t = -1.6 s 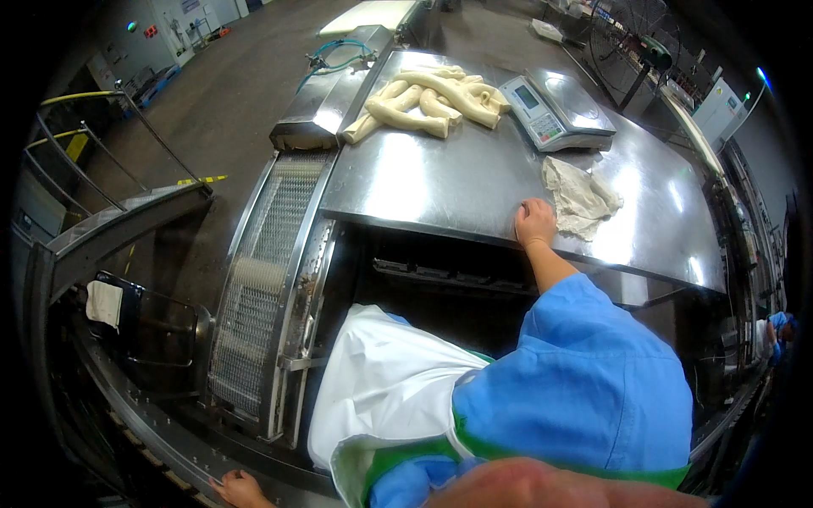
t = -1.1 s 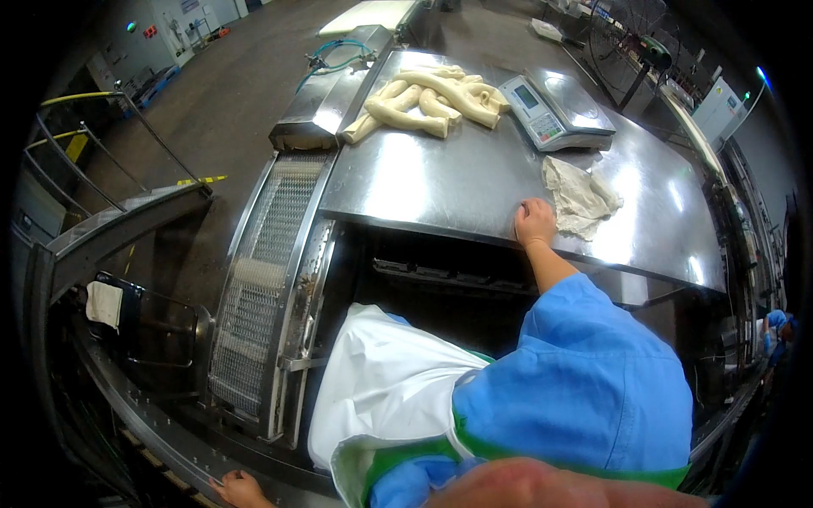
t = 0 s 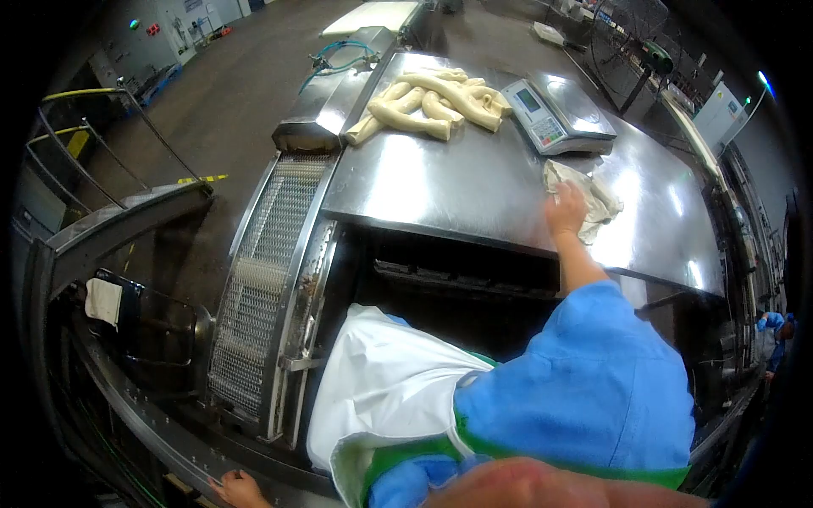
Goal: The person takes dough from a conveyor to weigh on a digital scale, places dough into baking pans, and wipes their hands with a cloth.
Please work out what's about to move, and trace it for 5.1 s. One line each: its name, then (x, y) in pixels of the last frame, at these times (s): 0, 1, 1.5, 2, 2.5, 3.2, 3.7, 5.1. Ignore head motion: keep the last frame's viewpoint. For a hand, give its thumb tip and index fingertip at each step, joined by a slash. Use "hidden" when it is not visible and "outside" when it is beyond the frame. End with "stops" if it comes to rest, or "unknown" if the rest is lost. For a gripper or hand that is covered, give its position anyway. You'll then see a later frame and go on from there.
off-white cloth rag: (584, 198) (552, 201) stops
right hand: (552, 195)/(555, 188) (534, 208)/(546, 195) (528, 215)/(540, 200) (531, 214)/(540, 202) stops

